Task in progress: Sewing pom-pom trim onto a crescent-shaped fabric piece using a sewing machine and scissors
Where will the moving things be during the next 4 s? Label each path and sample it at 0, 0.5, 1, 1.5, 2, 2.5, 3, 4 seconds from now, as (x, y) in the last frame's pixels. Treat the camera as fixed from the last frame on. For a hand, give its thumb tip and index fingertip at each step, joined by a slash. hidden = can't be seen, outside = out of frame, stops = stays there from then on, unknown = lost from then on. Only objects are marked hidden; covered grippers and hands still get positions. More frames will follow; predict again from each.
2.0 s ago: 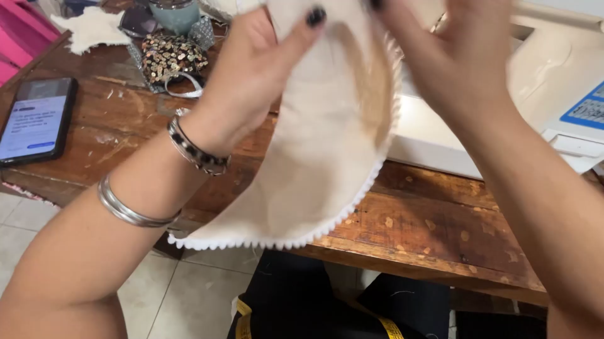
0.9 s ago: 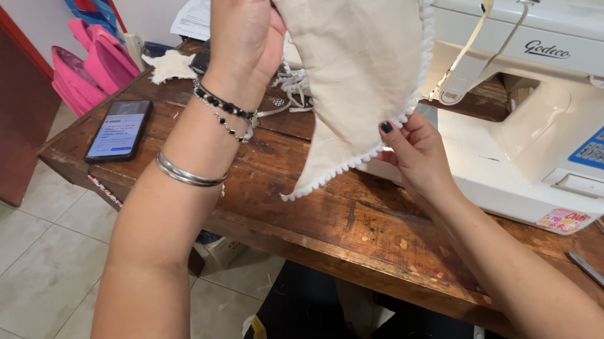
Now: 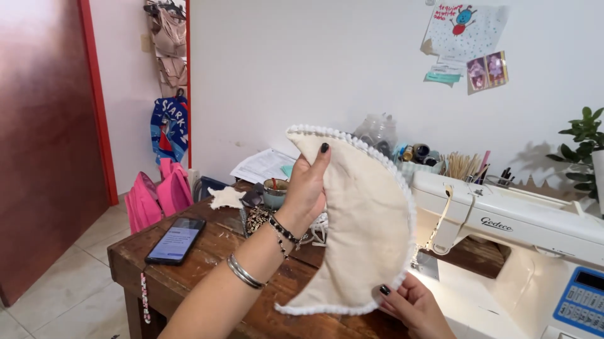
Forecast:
cream crescent-shaped fabric piece: (366, 221) (351, 262) (361, 274) (369, 289) (366, 290) (369, 299) (364, 248) (347, 293)
left hand: (328, 147)/(332, 144) (360, 185)/(358, 181) (364, 186)/(362, 191) (368, 219)/(362, 215) (362, 230)/(360, 221) (364, 246)/(366, 240) (323, 198)/(328, 204) outside
right hand: (385, 291)/(382, 270) (397, 272)/(395, 260) (409, 273)/(404, 277) (412, 277)/(406, 278) (416, 280)/(409, 280) (422, 276)/(409, 278) (391, 310)/(384, 297) (401, 337)/(399, 317)

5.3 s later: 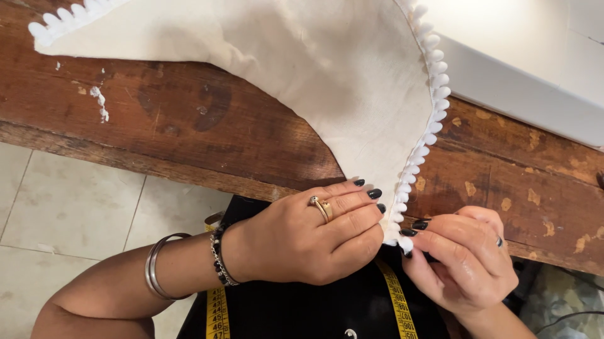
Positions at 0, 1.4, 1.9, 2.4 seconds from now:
cream crescent-shaped fabric piece: (326, 66) (307, 69) (302, 76) (304, 93)
left hand: (373, 235)/(373, 230) (337, 269)/(338, 256) (326, 267)/(331, 260) (322, 274)/(328, 265)
right hand: (411, 239)/(419, 238) (563, 274)/(543, 260) unknown

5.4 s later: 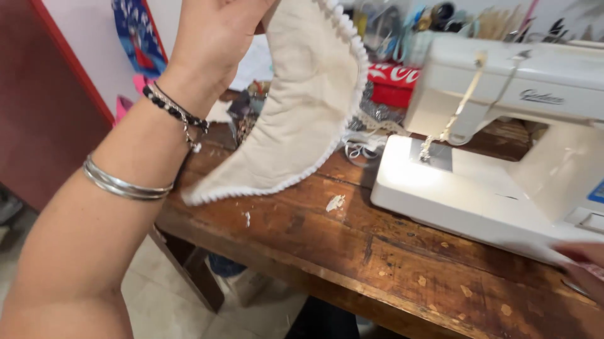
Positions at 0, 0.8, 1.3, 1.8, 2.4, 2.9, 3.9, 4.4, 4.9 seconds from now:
cream crescent-shaped fabric piece: (311, 99) (343, 195) (326, 217) (330, 213) stops
white pom-pom trim strip: hidden hidden (317, 117) (317, 117) (317, 117) (317, 117) (328, 105) (310, 176) (297, 191)
metal scissors: (578, 285) (599, 291) (599, 291) (599, 291) hidden hidden hidden hidden hidden
left hand: outside/(272, 3) (291, 88)/(280, 77) (323, 222)/(325, 184) (313, 229)/(317, 178) (299, 181)/(304, 159) (293, 116)/(304, 124) (319, 105)/(324, 115) (297, 199)/(289, 202) (289, 204)/(293, 202)
right hand: (564, 262)/(554, 245) (374, 264)/(360, 251) (349, 284)/(331, 231) (351, 289)/(339, 238) (355, 292)/(391, 294) (375, 290)/(387, 301) (327, 87)/(329, 101) (313, 136)/(299, 134) (298, 154)/(287, 156)

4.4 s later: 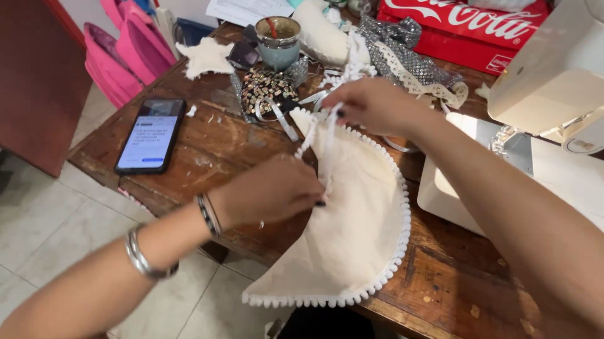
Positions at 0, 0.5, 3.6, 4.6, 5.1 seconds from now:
white pom-pom trim strip: (327, 155) (310, 170) (444, 162) (332, 247) (337, 193)
left hand: (318, 204)/(308, 206) (306, 206)/(312, 205) (412, 88)/(402, 87) (289, 272)/(294, 271) (257, 288)/(245, 284)
right hand: (341, 113)/(321, 107) (315, 129)/(302, 132) (493, 237)/(483, 178) (336, 253)/(326, 242) (268, 283)/(271, 282)

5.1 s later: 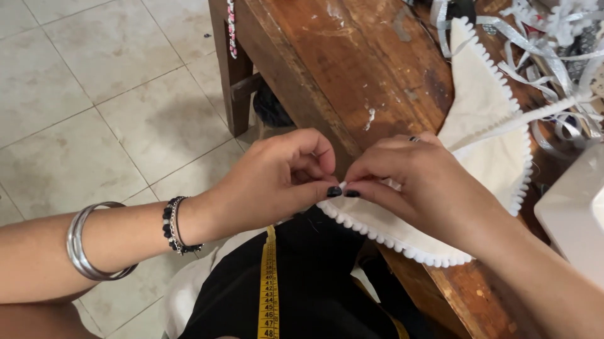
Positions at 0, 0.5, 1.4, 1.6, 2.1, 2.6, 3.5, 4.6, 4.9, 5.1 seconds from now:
cream crescent-shaped fabric piece: (486, 146) (474, 143) (475, 145) (477, 146) (478, 147) (484, 147) (485, 148) (467, 185) (478, 163) (475, 167)
white pom-pom trim strip: (462, 143) (449, 152) (446, 153) (449, 154) (450, 155) (464, 150) (496, 142) (449, 173) (439, 180) (438, 178)
left hand: (335, 188)/(326, 176) (332, 220)/(345, 199) (329, 219)/(345, 196) (326, 213)/(342, 197) (326, 204)/(344, 198) (329, 199)/(343, 196) (321, 193)/(329, 192) (318, 201)/(327, 200) (335, 210)/(345, 210) (336, 210)/(347, 207)
right hand: (349, 190)/(349, 191) (353, 197)/(346, 196) (335, 200)/(339, 200) (336, 199)/(340, 201) (332, 201)/(335, 199) (380, 202)/(360, 187) (420, 186)/(407, 177) outside (452, 189)/(429, 174) (440, 183)/(434, 171)

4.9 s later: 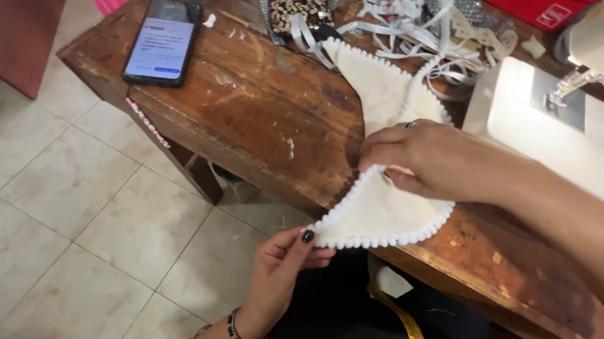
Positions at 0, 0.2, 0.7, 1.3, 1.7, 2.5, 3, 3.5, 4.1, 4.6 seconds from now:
cream crescent-shaped fabric piece: (401, 141) (399, 145) (376, 131) (359, 134) (356, 138) (354, 135) (351, 133) (354, 132) (354, 133) (357, 137)
white pom-pom trim strip: (376, 171) (375, 169) (368, 179) (367, 145) (362, 146) (367, 141) stops
left hand: (309, 236)/(320, 231) (310, 235)/(320, 228) (308, 238)/(322, 229) (314, 254)/(325, 233) (316, 252)/(326, 237) (317, 250)/(322, 235) (309, 243)/(318, 237) (317, 254)/(320, 233) (316, 247)/(322, 235) (314, 246)/(322, 237)
right hand: (386, 175)/(363, 171) (377, 173)/(370, 165) (386, 173)/(381, 174) (314, 234)/(315, 231) (316, 241)/(316, 241) (333, 232)/(321, 214) (325, 228)/(317, 224) (341, 224)/(320, 220) (326, 228)/(321, 220) (328, 228)/(323, 227)

